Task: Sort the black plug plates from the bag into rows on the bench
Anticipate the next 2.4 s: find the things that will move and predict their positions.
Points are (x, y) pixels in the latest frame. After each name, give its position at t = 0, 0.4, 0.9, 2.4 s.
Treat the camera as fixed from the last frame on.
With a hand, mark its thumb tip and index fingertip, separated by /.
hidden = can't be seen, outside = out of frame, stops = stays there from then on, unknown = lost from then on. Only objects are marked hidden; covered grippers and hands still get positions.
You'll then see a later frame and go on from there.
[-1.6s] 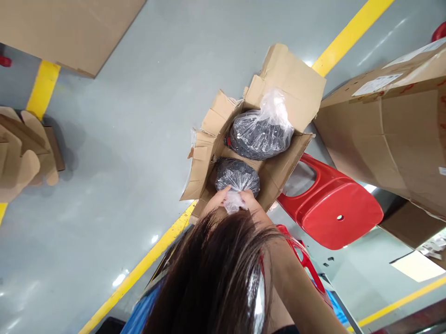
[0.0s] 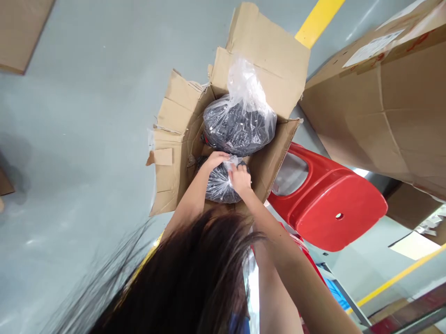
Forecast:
large clear bag of black parts: (240, 122) (240, 122) (240, 122) (237, 135)
left hand: (230, 153)/(228, 153) (231, 158)/(228, 158) (233, 169)/(234, 159) (241, 152)/(223, 115)
right hand: (228, 172)/(230, 165) (229, 163)/(233, 160) (233, 157)/(237, 154) (249, 129)/(248, 131)

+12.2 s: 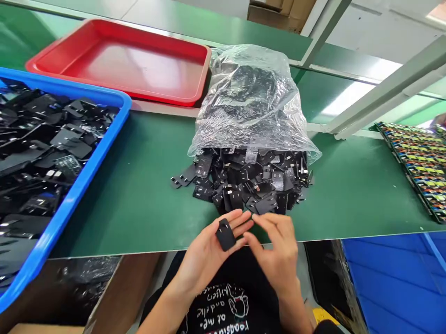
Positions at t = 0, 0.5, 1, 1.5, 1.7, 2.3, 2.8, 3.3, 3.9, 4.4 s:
black plug plate: (225, 235) (210, 210) (210, 208) (215, 217) (223, 218) (237, 236) (193, 212) (201, 226) (232, 215) (241, 223)
black plug plate: hidden (264, 206) (268, 201) (257, 186) (255, 199) (264, 213) (200, 110) (140, 47) stops
left hand: (219, 218)/(241, 211) (202, 199)/(234, 192) (201, 192)/(222, 173) (215, 211)/(232, 196) (221, 211)/(238, 198) (235, 225)/(255, 213) (185, 206)/(200, 191) (185, 215)/(213, 210) (212, 219)/(246, 204) (232, 230)/(258, 220)
right hand: (247, 230)/(252, 218) (253, 208)/(257, 201) (252, 204)/(257, 197) (251, 199)/(252, 184) (249, 223)/(253, 197) (255, 234)/(266, 213) (186, 121)/(186, 108) (211, 239)/(194, 204) (231, 231)/(243, 180) (236, 247)/(250, 209)

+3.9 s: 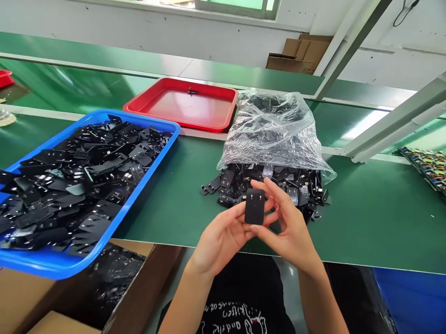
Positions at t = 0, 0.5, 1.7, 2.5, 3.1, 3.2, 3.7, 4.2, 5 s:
black plug plate: (254, 207) (261, 214) hidden hidden hidden hidden hidden hidden hidden
black plug plate: hidden hidden hidden (218, 197) (229, 216) (229, 219) (231, 228) (238, 230) (248, 227)
black plug plate: hidden hidden hidden (266, 221) (275, 222) (267, 225) (265, 233) (263, 229) (266, 228)
left hand: (240, 207)/(265, 200) (255, 216)/(274, 214) (116, 182)/(127, 170) (217, 198)/(215, 200) (230, 201)/(260, 202) (232, 202)/(265, 206) (243, 209)/(281, 219) (248, 213)/(282, 218) (251, 211)/(283, 214)
right hand: (252, 224)/(263, 181) (256, 234)/(268, 203) unknown

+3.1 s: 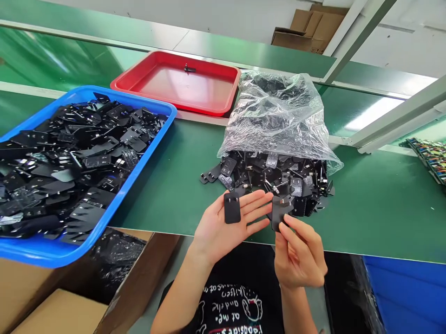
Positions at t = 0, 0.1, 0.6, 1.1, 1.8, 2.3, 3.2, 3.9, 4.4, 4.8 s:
black plug plate: (232, 208) (234, 212) (238, 222) (243, 223) (252, 220) (254, 220) (246, 229) (237, 226) (197, 129) (168, 58)
black plug plate: (280, 213) (272, 216) (270, 225) (267, 221) (270, 220) (269, 219) (266, 229) (263, 218) hidden hidden
left hand: (232, 191)/(264, 193) (234, 192)/(270, 197) (246, 199)/(287, 211) (251, 204)/(288, 210) (253, 201)/(287, 205) (254, 202)/(287, 206) (246, 207)/(284, 215) (240, 207)/(274, 214) (204, 199)/(224, 194) (208, 79)/(221, 96)
right hand: (280, 228)/(279, 225) (275, 231)/(270, 229) (269, 241)/(296, 219) (268, 238)/(296, 209) (270, 236)/(296, 207) (269, 236)/(296, 206) (268, 248)/(298, 216) (266, 236)/(291, 204) (129, 250)/(103, 226) unknown

